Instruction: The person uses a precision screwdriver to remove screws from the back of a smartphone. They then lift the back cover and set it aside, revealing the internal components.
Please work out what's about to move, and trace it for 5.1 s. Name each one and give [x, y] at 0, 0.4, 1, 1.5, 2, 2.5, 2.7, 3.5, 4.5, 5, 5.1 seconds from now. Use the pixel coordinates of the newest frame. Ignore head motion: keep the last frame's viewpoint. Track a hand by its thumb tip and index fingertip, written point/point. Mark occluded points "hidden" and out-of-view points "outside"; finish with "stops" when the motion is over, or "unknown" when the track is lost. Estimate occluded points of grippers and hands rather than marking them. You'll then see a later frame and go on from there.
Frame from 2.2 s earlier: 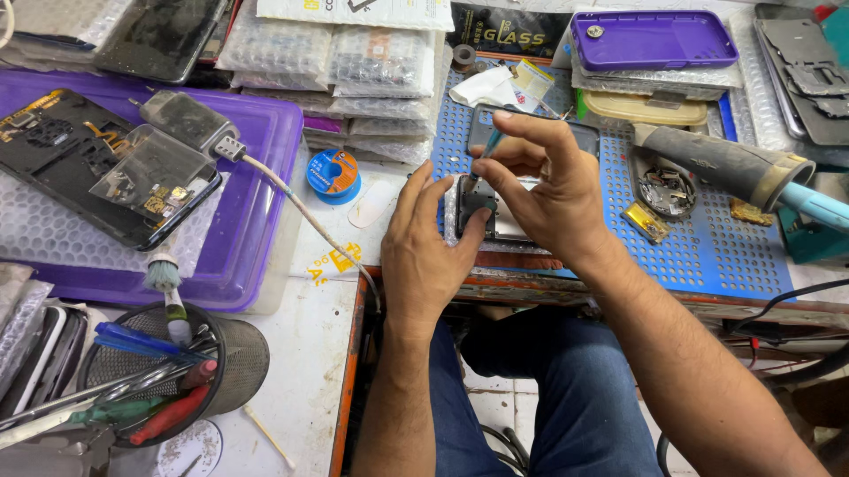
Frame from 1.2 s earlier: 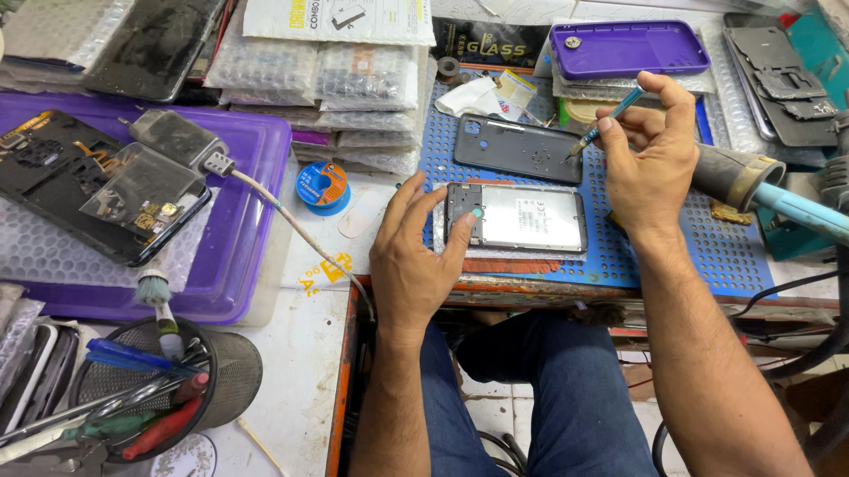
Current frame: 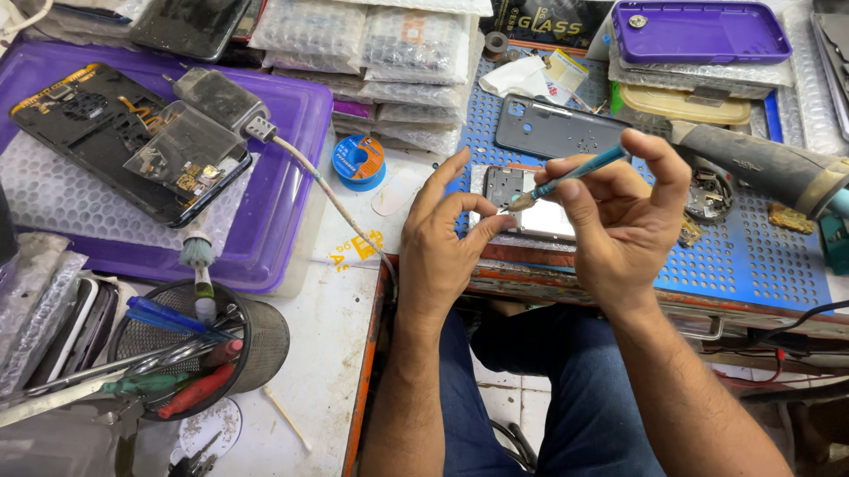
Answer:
blue precision screwdriver: [564, 179] [551, 189] [560, 187] [558, 190] [548, 191] [563, 198] [563, 201] [559, 198] [656, 100] [574, 126] [570, 125]
left hand: [507, 220]/[486, 211] [511, 222]/[487, 214] [532, 265]/[507, 195] [528, 254]/[515, 203] [514, 239]/[512, 206] [515, 238]/[513, 202] [517, 237]/[514, 202] [518, 237]/[517, 204] [522, 226]/[508, 193] [552, 252]/[535, 203] [553, 251]/[534, 202]
right hand: [568, 186]/[628, 148] [553, 198]/[607, 157] [559, 194]/[601, 147] [561, 195]/[597, 147] [547, 201]/[586, 151] [543, 204]/[592, 152] [543, 208]/[592, 161] [551, 217]/[590, 164] [654, 100]/[713, 70] [567, 136]/[619, 83] [563, 133]/[614, 79]

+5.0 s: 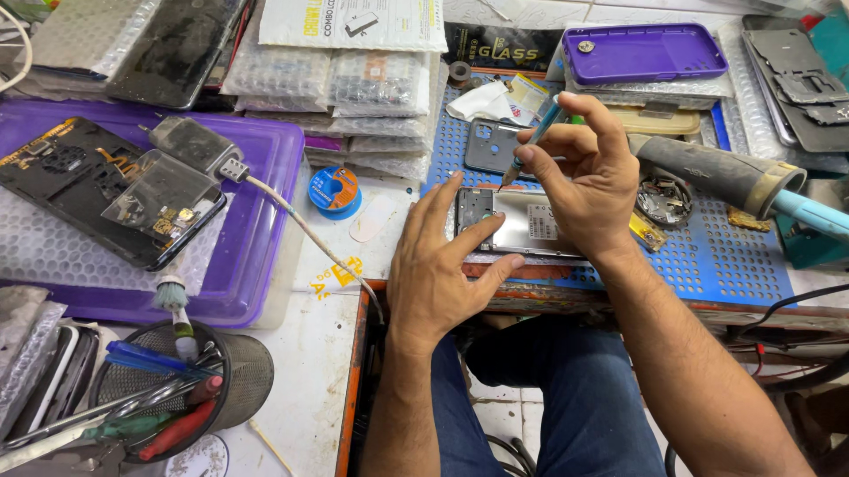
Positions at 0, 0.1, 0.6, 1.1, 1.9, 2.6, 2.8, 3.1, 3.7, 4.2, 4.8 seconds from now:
blue precision screwdriver: [529, 144] [525, 144] [532, 137] [528, 154] [519, 160] [515, 167] [518, 165] [515, 175] [599, 116] [580, 121] [541, 150]
left hand: [520, 264]/[500, 218] [521, 263]/[500, 218] [516, 261]/[471, 187] [512, 256]/[476, 200] stops
right hand: [524, 153]/[565, 103] [521, 151]/[560, 99] [525, 135]/[566, 81] [520, 151]/[559, 95] [510, 163]/[547, 114] [506, 186]/[537, 135] [511, 186]/[544, 127] [512, 193]/[538, 135] [597, 115]/[639, 83] [579, 123]/[617, 87] [539, 160]/[579, 110]

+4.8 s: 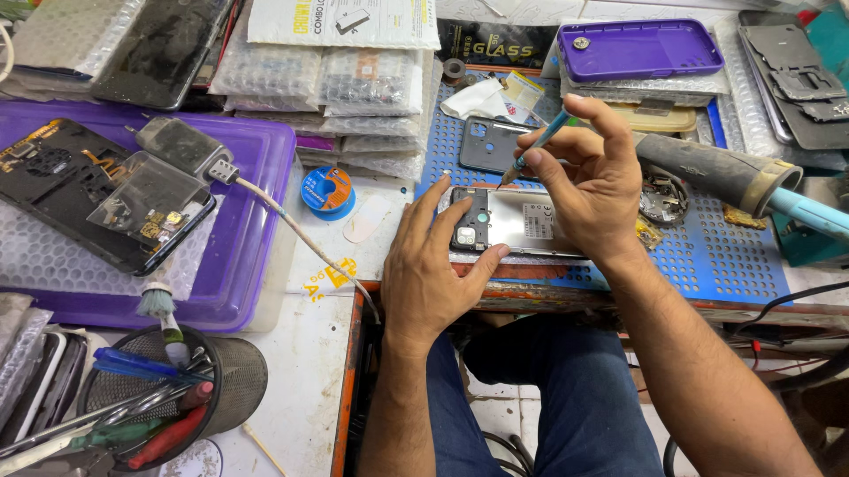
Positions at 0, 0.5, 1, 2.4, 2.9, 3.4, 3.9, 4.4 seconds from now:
blue precision screwdriver: [533, 148] [519, 149] [511, 155] [600, 91] [596, 112] [527, 182] [525, 207] [521, 220]
left hand: [504, 251]/[467, 201] [502, 251]/[465, 201] [503, 250]/[463, 197] [501, 251]/[468, 211] [500, 244]/[470, 206] [484, 238]/[476, 221] [485, 243]/[470, 234] [484, 244]/[475, 234]
right hand: [532, 159]/[571, 108] [518, 158]/[551, 108] [508, 164]/[537, 108] [588, 100]/[643, 54] [591, 112]/[645, 68] [528, 191]/[571, 130] [518, 222]/[570, 169] [509, 238]/[556, 200]

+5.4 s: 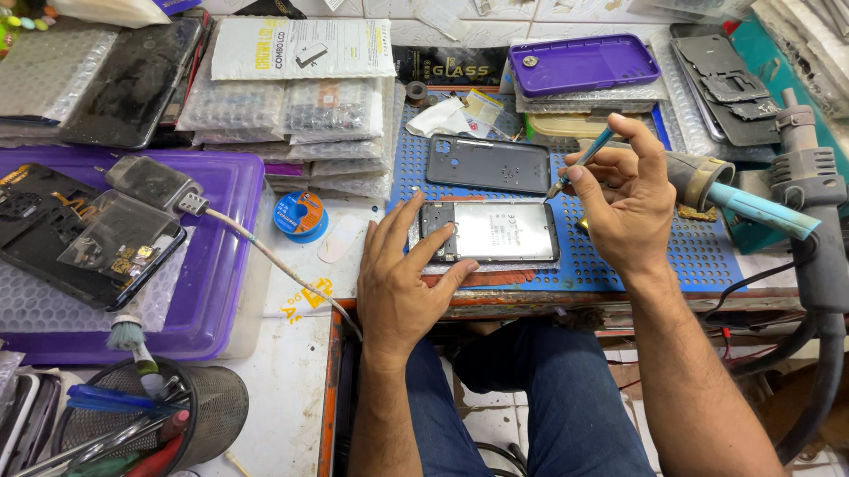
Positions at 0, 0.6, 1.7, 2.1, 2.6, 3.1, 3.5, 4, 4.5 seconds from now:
blue precision screwdriver: [580, 163] [569, 163] [567, 164] [576, 151] [549, 146] [501, 198] [501, 210] [485, 225] [585, 193]
left hand: [474, 268]/[450, 231] [474, 267]/[450, 230] [473, 267]/[449, 231] [472, 267]/[447, 231] [476, 267]/[450, 232] [457, 259]/[447, 234] [452, 256]/[438, 248] [451, 259]/[438, 252] [475, 278]/[452, 240]
right hand: [575, 171]/[617, 123] [564, 171]/[597, 130] [558, 172]/[589, 126] [570, 155]/[614, 116] [548, 148]/[584, 105] [505, 199]/[542, 149] [504, 218]/[549, 169] [485, 238]/[526, 191] [585, 196]/[627, 154]

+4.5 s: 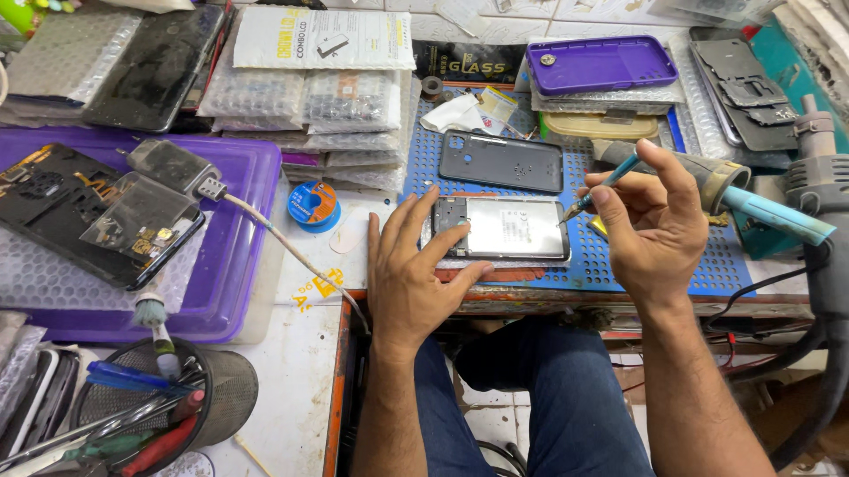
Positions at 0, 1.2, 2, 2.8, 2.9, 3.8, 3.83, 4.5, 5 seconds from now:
blue precision screwdriver: [601, 187] [595, 185] [602, 169] [560, 137] [562, 144] [517, 213] [516, 213] [518, 203] [589, 178]
left hand: [488, 270]/[466, 231] [487, 265]/[464, 232] [484, 263]/[463, 233] [487, 259]/[459, 227] [484, 252]/[457, 221] [472, 249]/[460, 240] [473, 249]/[461, 240] [493, 268]/[450, 210] [491, 262]/[446, 205]
right hand: [600, 190]/[645, 149] [584, 199]/[596, 194] [591, 178]/[641, 132] [563, 137]/[604, 102] [561, 148]/[604, 114] [517, 222]/[562, 182] [515, 224]/[559, 184] [516, 210]/[563, 164] [590, 183]/[642, 140]

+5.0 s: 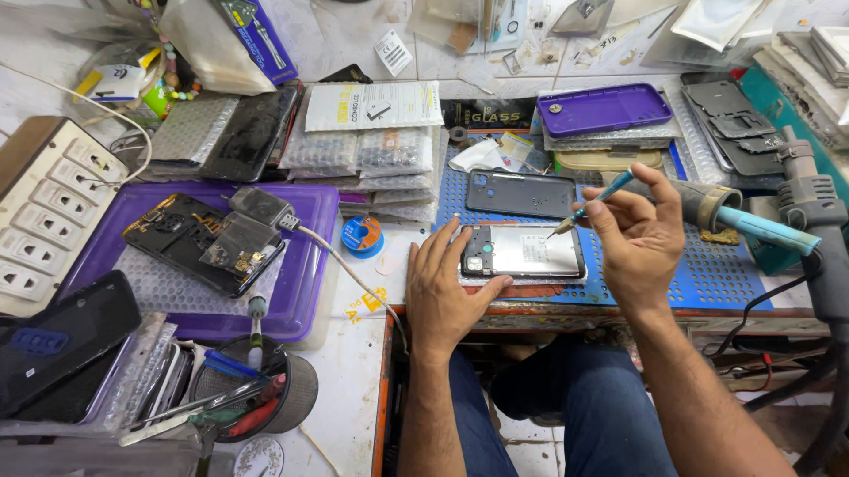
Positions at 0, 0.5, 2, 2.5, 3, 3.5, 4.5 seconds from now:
blue precision screwdriver: [592, 204] [618, 223] [514, 203] [511, 221] [505, 223] stops
left hand: [509, 281]/[467, 231] [511, 277]/[471, 230] [510, 284]/[443, 218] stops
right hand: [593, 208]/[635, 169] [616, 228]/[650, 188] [511, 209]/[535, 164] [509, 229]/[528, 184] [505, 232]/[518, 188] [502, 235]/[512, 193] [505, 237]/[523, 200]

